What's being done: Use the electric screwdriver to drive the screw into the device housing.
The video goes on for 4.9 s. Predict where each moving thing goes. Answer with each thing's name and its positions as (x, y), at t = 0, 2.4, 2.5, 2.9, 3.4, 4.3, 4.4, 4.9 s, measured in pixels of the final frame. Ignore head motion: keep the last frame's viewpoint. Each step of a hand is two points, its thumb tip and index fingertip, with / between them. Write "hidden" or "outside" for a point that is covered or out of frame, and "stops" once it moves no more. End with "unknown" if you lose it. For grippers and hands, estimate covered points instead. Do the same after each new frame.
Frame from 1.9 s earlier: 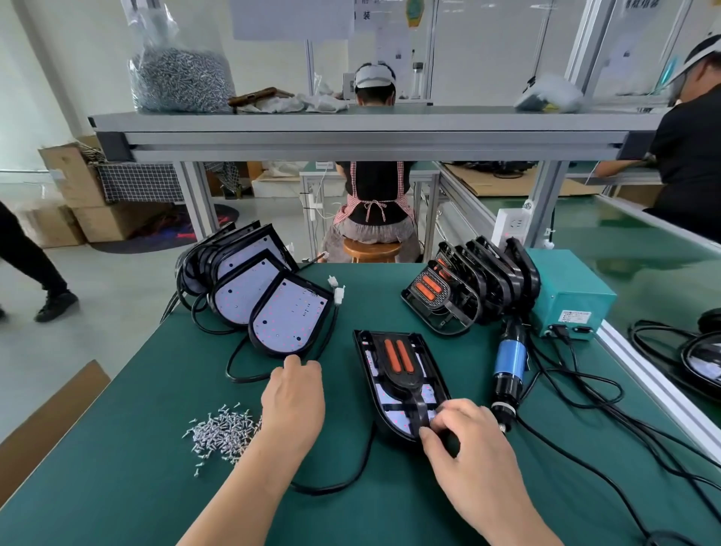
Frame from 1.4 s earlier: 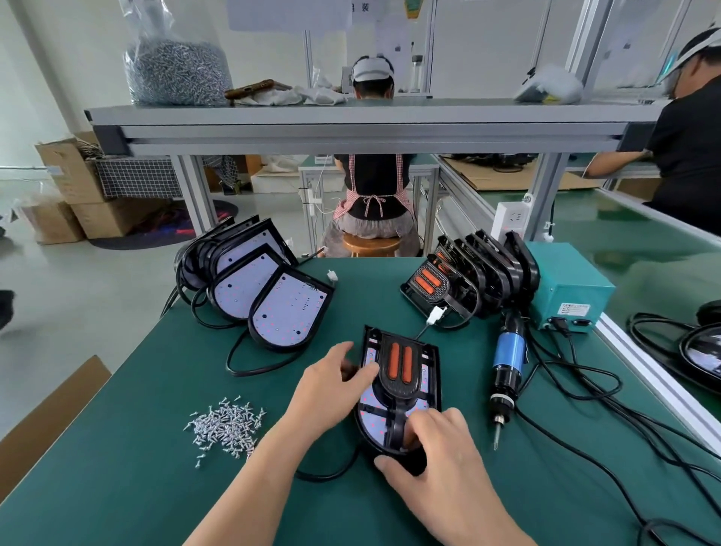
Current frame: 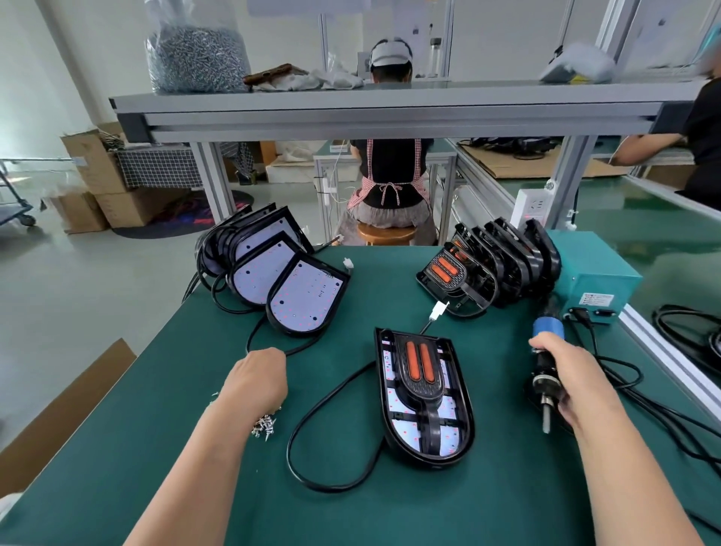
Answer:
blue and black electric screwdriver: (548, 335) hidden (598, 342) (598, 341) (591, 335) (525, 259) (521, 260) (495, 253)
small silver screw: hidden (438, 379) (437, 379) (448, 380) (442, 380) (450, 344) stops
left hand: (259, 379)/(272, 378) (430, 381)/(434, 376) (430, 382)/(434, 376) (437, 382)/(453, 380) (440, 386)/(451, 343) (422, 375)/(396, 352) stops

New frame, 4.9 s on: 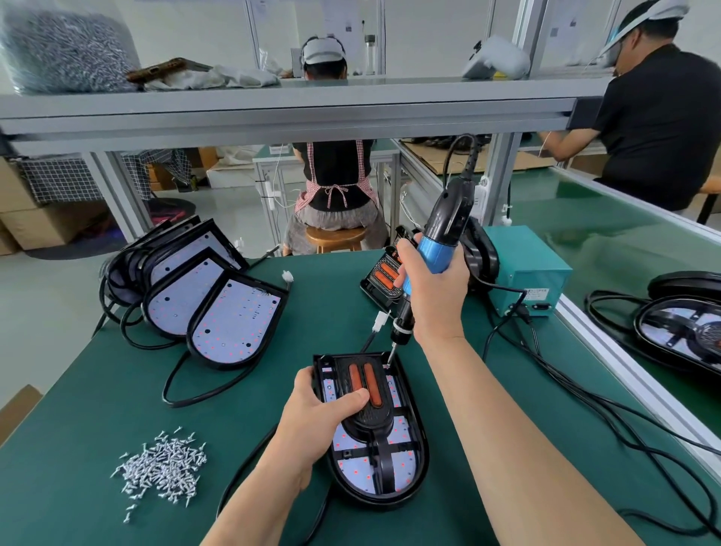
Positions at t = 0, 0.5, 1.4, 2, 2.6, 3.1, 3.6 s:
blue and black electric screwdriver: (429, 261) (425, 262) (424, 265) (415, 267) (481, 258) hidden hidden
right hand: (403, 241)/(416, 244) (399, 245)/(411, 246) (397, 254)/(408, 245) (387, 265)/(396, 259) (447, 227)/(462, 230) unknown

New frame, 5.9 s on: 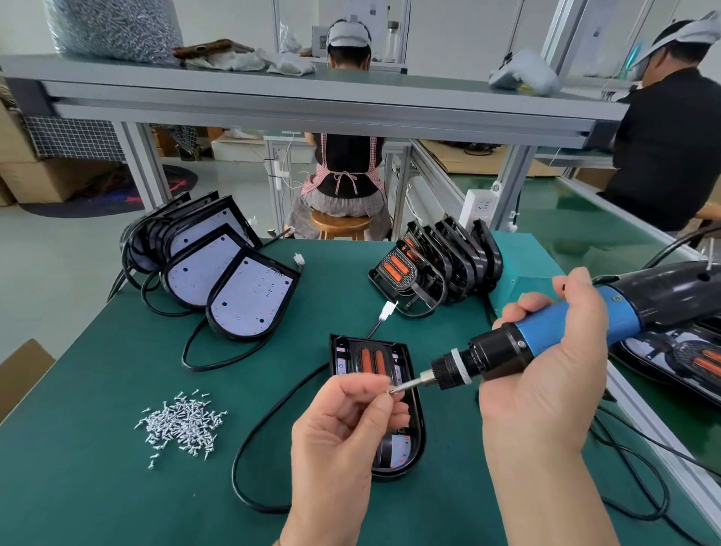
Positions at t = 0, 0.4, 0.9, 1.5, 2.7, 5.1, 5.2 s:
blue and black electric screwdriver: hidden (573, 306) (471, 323) (462, 326) (493, 291) hidden (510, 311)
small silver screw: (391, 392) (412, 393) (410, 411) (402, 425) hidden hidden hidden
left hand: (384, 398)/(389, 386) (359, 368)/(340, 351) (380, 381)/(344, 379) (382, 379)/(346, 376) (387, 378)/(355, 376) (364, 403)/(366, 377) (365, 404)/(366, 376)

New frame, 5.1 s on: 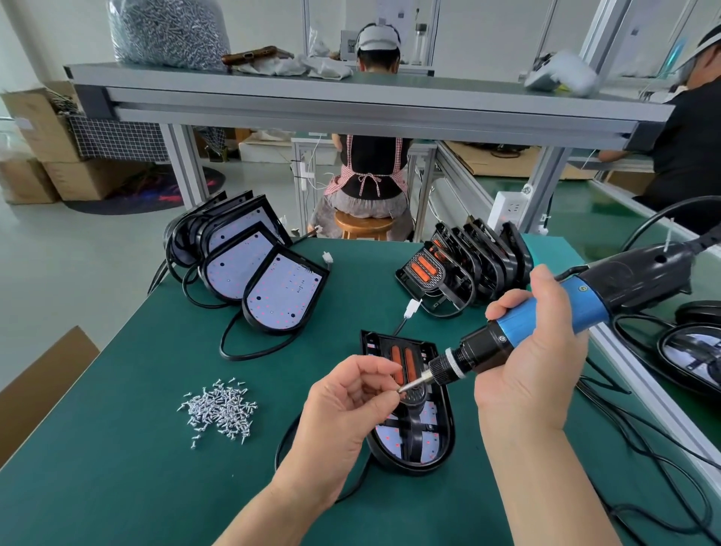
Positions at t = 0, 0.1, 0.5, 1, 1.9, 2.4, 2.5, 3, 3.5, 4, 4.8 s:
blue and black electric screwdriver: hidden (549, 313) (510, 304) (440, 309) (413, 310) (429, 315) (437, 307) (516, 314) (519, 320) (529, 317) (553, 313)
small silver screw: (398, 392) (399, 393) (396, 405) (383, 414) (378, 419) (377, 422) hidden hidden hidden hidden hidden
left hand: (398, 397)/(401, 373) (399, 399)/(402, 371) (353, 345)/(348, 360) (396, 364)/(370, 377) (379, 367)/(356, 381) (393, 366)/(370, 379) (396, 364)/(369, 378) (336, 343)/(325, 360) (229, 380)/(242, 377) (302, 352)/(310, 349) (407, 389)/(406, 381)

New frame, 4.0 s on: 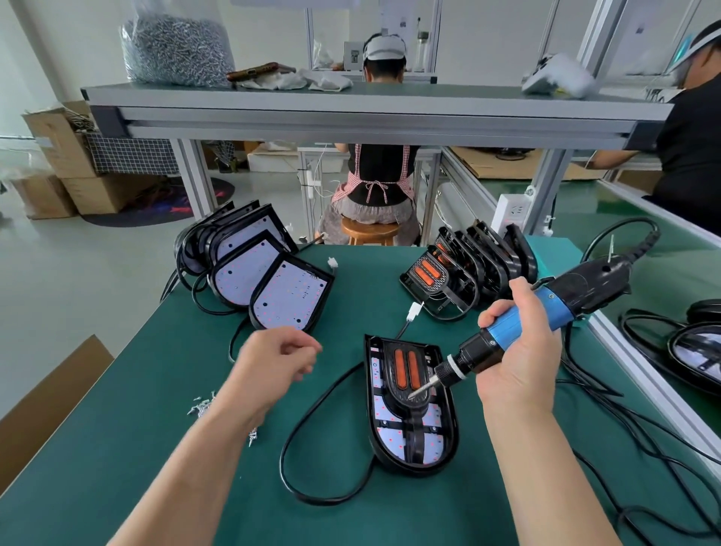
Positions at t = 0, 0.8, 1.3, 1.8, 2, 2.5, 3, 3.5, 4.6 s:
blue and black electric screwdriver: (528, 317) (552, 313) (545, 318) (535, 305) (519, 283) (427, 257) (421, 258) (418, 258) (422, 269)
small silver screw: hidden (407, 381) (407, 375) (396, 365) (397, 351) (375, 349) stops
left hand: (306, 355)/(315, 353) (409, 390)/(407, 383) (400, 381)/(406, 380) (396, 381)/(366, 333) (395, 370)/(360, 347) (403, 374)/(379, 355) (403, 370)/(376, 343) (400, 373)/(384, 352) (401, 374)/(382, 349)
right hand: (512, 279)/(519, 287) (538, 271)/(539, 284) (530, 276)/(534, 288) (518, 267)/(523, 277) (502, 249)/(509, 259) (405, 234)/(415, 242) (399, 235)/(408, 241) (392, 241)/(406, 243) (396, 246)/(406, 240)

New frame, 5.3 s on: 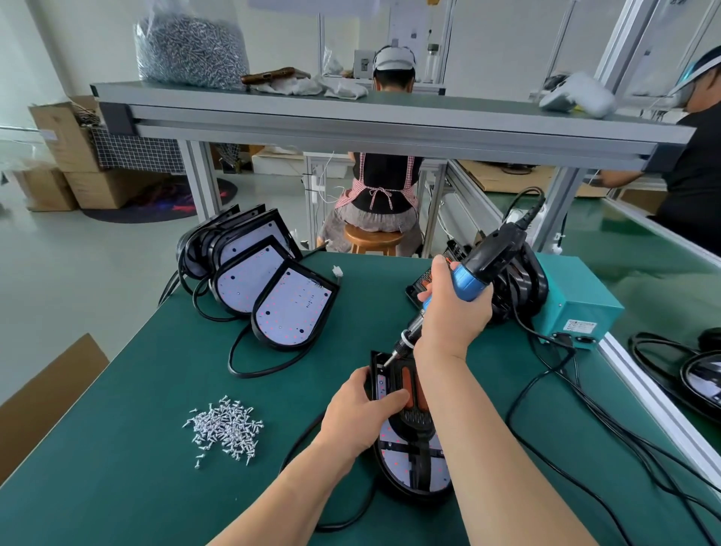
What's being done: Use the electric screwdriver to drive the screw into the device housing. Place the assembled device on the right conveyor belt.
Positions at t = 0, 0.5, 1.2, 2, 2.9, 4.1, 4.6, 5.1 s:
black device housing with orange-striped panel: (415, 423) (415, 424) (421, 425) (421, 425) (419, 424) (421, 374) (445, 368) (602, 322)
blue and black electric screwdriver: (458, 288) (497, 277) (552, 337) (536, 383) (513, 386) stops
left hand: (408, 393)/(390, 376) (407, 391)/(381, 368) (423, 375)/(432, 415) (358, 392)/(357, 379) (400, 387)/(374, 401) (387, 342)/(388, 332) (380, 340)/(427, 356) (398, 380)/(430, 412)
right hand: (442, 258)/(452, 266) (475, 240)/(484, 246) (529, 296)/(534, 308) (514, 357)/(518, 375) (428, 404)/(432, 383) (422, 398)/(395, 380) (449, 389)/(432, 362) (603, 351)/(578, 323)

